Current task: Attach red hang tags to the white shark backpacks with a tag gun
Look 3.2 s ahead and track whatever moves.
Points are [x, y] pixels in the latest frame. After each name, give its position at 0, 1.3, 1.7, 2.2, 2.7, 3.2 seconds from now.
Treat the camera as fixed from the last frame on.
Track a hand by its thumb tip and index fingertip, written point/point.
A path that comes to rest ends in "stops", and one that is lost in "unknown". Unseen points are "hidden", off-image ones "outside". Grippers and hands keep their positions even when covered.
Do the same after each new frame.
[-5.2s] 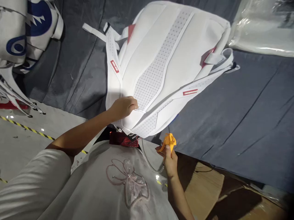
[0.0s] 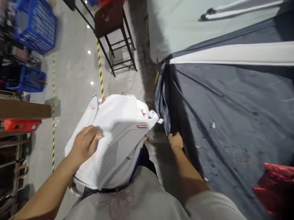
white shark backpack: [113, 141] outside outside outside outside outside
red-handled thread snips: hidden outside outside outside [259, 204] [234, 185]
left hand: [99, 136]/[99, 139] [270, 181]/[255, 179] [246, 167]/[240, 165] [240, 167]/[236, 169] [236, 163]/[235, 166] [239, 161]/[232, 161]
right hand: [168, 133]/[171, 133] outside outside/[285, 215] outside [256, 208]/[261, 197] [234, 191]/[236, 179]

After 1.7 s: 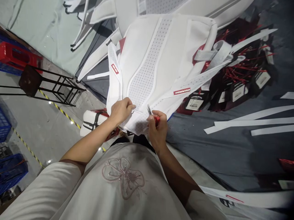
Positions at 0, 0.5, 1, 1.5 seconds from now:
red-handled thread snips: [153, 116] [148, 110] [143, 118] [139, 118]
right hand: [151, 116]/[152, 113] [147, 113]/[148, 108] [142, 121]/[143, 114] [139, 121]/[139, 114]

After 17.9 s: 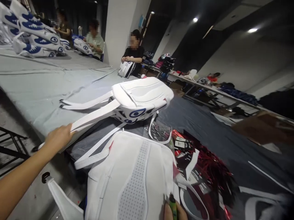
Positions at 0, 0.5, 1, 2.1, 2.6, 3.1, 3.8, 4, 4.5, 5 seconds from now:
white shark backpack: hidden [132, 203] [139, 194] [134, 174] [132, 171] [135, 169] outside outside outside [143, 216]
green marker pen: hidden [174, 215] outside outside [189, 211] [190, 211] outside outside outside [179, 205]

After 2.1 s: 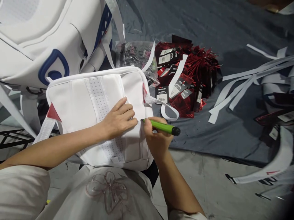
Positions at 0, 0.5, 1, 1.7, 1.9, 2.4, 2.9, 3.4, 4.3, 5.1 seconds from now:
white shark backpack: [101, 116] [100, 114] [102, 111] [143, 169] [132, 181] [125, 146] [121, 140] [125, 137] [124, 137] [118, 136]
green marker pen: [162, 126] [159, 120] [161, 119] outside [164, 181] [142, 158] [151, 119] [179, 129] [141, 124] [139, 126]
left hand: [133, 118]/[133, 120] [133, 118]/[132, 120] [134, 119]/[133, 119] [164, 167]/[144, 157] [137, 146]/[129, 138] [127, 114]/[150, 85] [130, 110]/[147, 87] [128, 108]/[141, 85] [128, 104]/[142, 86] [128, 103]/[140, 86]
right hand: [147, 119]/[146, 121] [146, 115]/[146, 120] [146, 116]/[146, 121] [173, 172]/[232, 205] [152, 160]/[155, 168] [133, 146]/[131, 143] [138, 117]/[145, 104] [156, 119]/[159, 110] [134, 124]/[128, 120] [130, 123]/[130, 118]

